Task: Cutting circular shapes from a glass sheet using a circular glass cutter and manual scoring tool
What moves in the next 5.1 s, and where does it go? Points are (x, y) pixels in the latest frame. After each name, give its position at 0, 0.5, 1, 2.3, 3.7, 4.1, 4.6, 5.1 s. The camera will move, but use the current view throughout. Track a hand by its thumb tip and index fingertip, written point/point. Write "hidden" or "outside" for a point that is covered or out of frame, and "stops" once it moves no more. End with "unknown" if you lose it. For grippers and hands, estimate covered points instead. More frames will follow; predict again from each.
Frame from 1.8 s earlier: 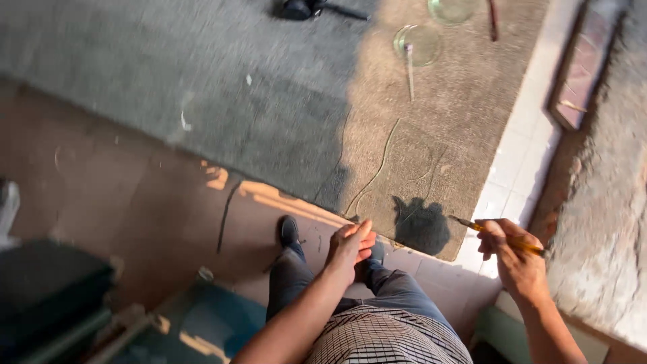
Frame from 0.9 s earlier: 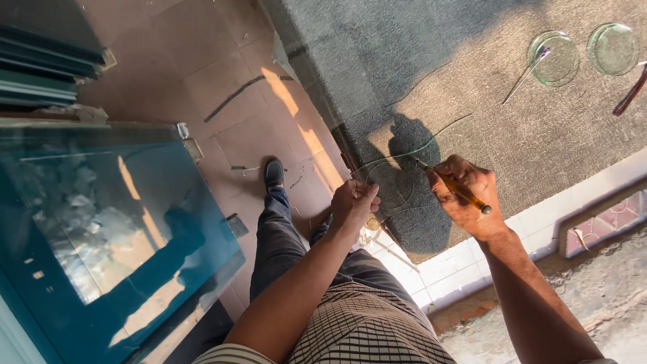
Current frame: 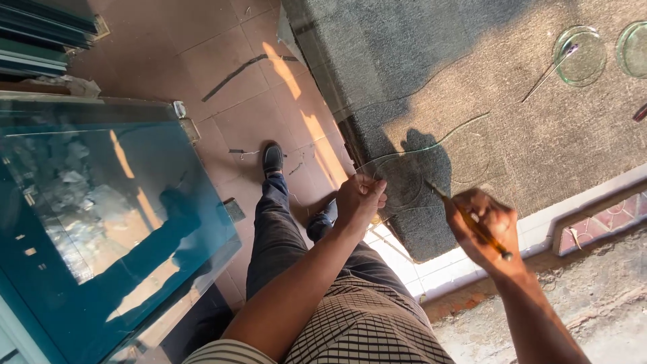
yellow-handled glass scoring tool: (471, 221) (466, 227) (462, 227) (469, 188) (427, 186) (473, 182) (523, 254) (443, 260)
clear glass piece with scored circle: (389, 182) (392, 181) (392, 182) (394, 184) (351, 186) (385, 183) (435, 166) (434, 178)
clear glass piece with scored circle: (467, 152) (469, 152) (470, 153) (472, 151) (453, 166) (502, 152) (511, 152) (511, 152)
left hand: (386, 179)/(380, 184) (386, 178)/(380, 183) (385, 177)/(380, 183) (387, 180)/(382, 185) (345, 193)/(344, 198) (377, 204)/(370, 195) (419, 178)/(412, 173) (386, 163)/(380, 152)
right hand: (451, 207)/(463, 212) (447, 207)/(457, 217) (441, 207)/(449, 217) (440, 168)/(451, 178) (425, 204)/(433, 187) (449, 194)/(475, 189) (546, 237)/(512, 230) (439, 235)/(436, 240)

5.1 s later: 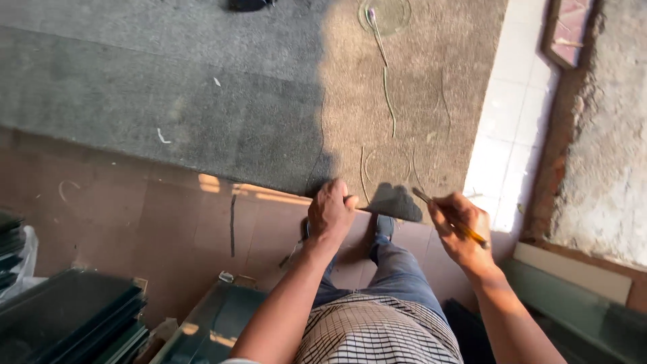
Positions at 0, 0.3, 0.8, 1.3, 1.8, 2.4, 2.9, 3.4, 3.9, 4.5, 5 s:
yellow-handled glass scoring tool: (453, 219) (438, 214) (431, 223) (485, 241) (494, 241) (553, 242) (593, 230) (603, 241) (481, 228) (446, 223) (444, 235)
clear glass piece with scored circle: (390, 175) (386, 176) (388, 177) (397, 173) (462, 181) (518, 173) (567, 190) (442, 179) (396, 179) (391, 181) (391, 185)
left hand: (354, 200)/(343, 198) (354, 198)/(342, 193) (356, 192)/(347, 189) (393, 176)/(362, 172) (452, 188)/(445, 184) (509, 183)/(497, 177) (552, 191)/(540, 188) (428, 182)/(425, 183) (386, 181)/(369, 161) (384, 178)/(367, 158) (379, 176)/(364, 158)
right hand: (432, 208)/(436, 211) (420, 200)/(423, 204) (418, 208)/(422, 213) (471, 234)/(468, 246) (500, 248)/(495, 254) (557, 244)/(550, 250) (568, 222)/(564, 235) (597, 221)/(564, 231) (461, 223)/(463, 219) (429, 212)/(433, 215) (430, 225)/(434, 228)

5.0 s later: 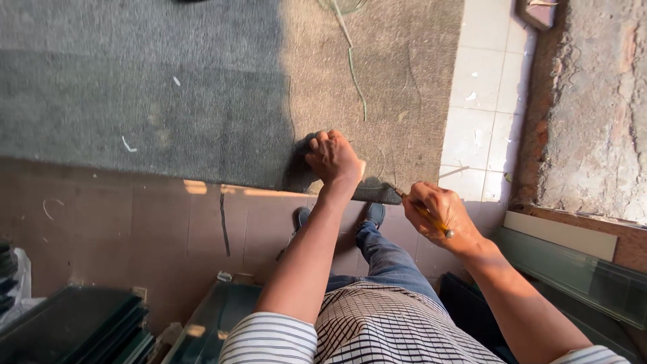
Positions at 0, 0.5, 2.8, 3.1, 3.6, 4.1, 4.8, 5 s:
yellow-handled glass scoring tool: (423, 212) (482, 222) hidden hidden (469, 213) (523, 213) (443, 207) (429, 206)
clear glass piece with scored circle: (368, 168) (420, 179) outside outside outside outside hidden hidden
clear glass piece with scored circle: (385, 81) (385, 81) (385, 81) (385, 81) (382, 83) (379, 120) (358, 159) (354, 161)
left hand: (356, 160)/(340, 144) (429, 168)/(420, 165) outside outside (381, 89)/(349, 102) (358, 130)/(352, 133) (345, 184)/(328, 187) (361, 198)/(356, 207)
right hand: (408, 204)/(413, 206) (484, 230)/(479, 226) unknown

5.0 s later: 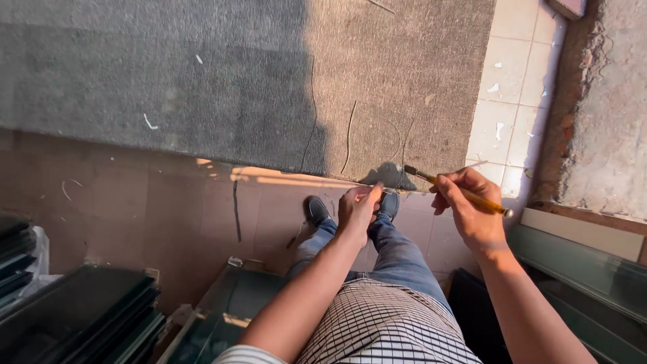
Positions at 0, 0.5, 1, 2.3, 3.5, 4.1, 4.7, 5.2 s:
yellow-handled glass scoring tool: (460, 192) (453, 200) (430, 191) (490, 205) (449, 178) (453, 181) (430, 128) (430, 127)
clear glass piece with scored circle: (378, 144) (371, 148) (372, 143) (373, 150) (382, 149) (382, 150) (383, 157) (384, 156)
left hand: (383, 184)/(376, 193) (373, 184)/(377, 194) (376, 172)/(377, 182) (384, 173)/(382, 180) (379, 169)/(374, 182) (377, 172)/(372, 185) (380, 171)/(376, 181) (377, 172)/(377, 183)
right hand: (438, 179)/(437, 186) (427, 189)/(431, 191) (412, 183)/(417, 186) (468, 194)/(469, 196) (432, 168)/(439, 174) (438, 172)/(448, 178) (411, 127)/(420, 129) (410, 125)/(421, 126)

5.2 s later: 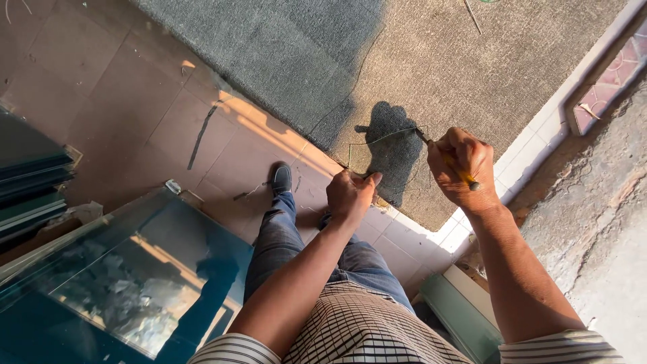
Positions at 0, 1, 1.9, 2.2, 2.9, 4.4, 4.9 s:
yellow-handled glass scoring tool: (449, 160) (494, 233) (554, 260) (563, 252) (571, 256) (458, 200) (447, 198)
clear glass piece with scored circle: (387, 164) (397, 148) (502, 195) (516, 210) (527, 210) (416, 142) (416, 140)
left hand: (371, 174)/(364, 185) (417, 178)/(412, 161) (500, 207)/(494, 199) (504, 215)/(499, 210) (521, 209)/(517, 199) (384, 137)/(369, 108) (383, 136)/(369, 108)
right hand: (433, 148)/(441, 155) (484, 241)/(494, 237) (554, 267)/(545, 267) (562, 260)/(556, 260) (570, 237)/(552, 244) (448, 185)/(448, 188) (439, 179)/(442, 184)

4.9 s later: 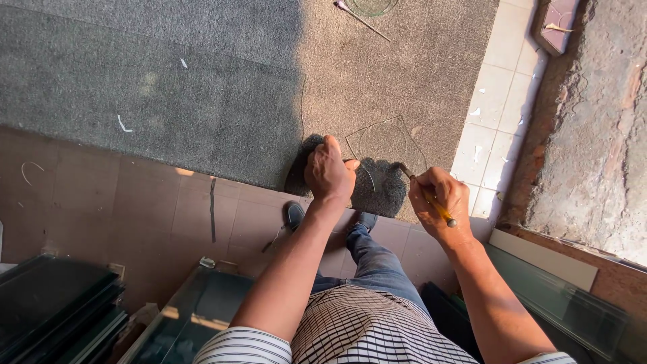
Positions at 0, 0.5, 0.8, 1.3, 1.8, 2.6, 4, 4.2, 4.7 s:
yellow-handled glass scoring tool: (431, 198) (429, 227) (493, 234) (519, 239) (557, 227) (608, 221) (422, 202) (410, 136) (403, 67)
clear glass piece with scored circle: (385, 153) (391, 153) (385, 157) (444, 175) (509, 167) (549, 169) outside stops
left hand: (356, 162)/(333, 143) (388, 155)/(365, 121) (391, 162)/(374, 145) (442, 175)/(433, 173) (493, 163)/(484, 158) (535, 169)/(520, 162) outside (283, 52)/(270, 30) (172, 238)/(177, 238)
right hand: (416, 183)/(421, 187) (416, 215)/(423, 222) (470, 218)/(461, 237) (518, 249)/(510, 253) (548, 238)/(540, 236) (597, 226)/(589, 225) (410, 203)/(412, 194) (411, 154)/(415, 143) (384, 142)/(378, 144)

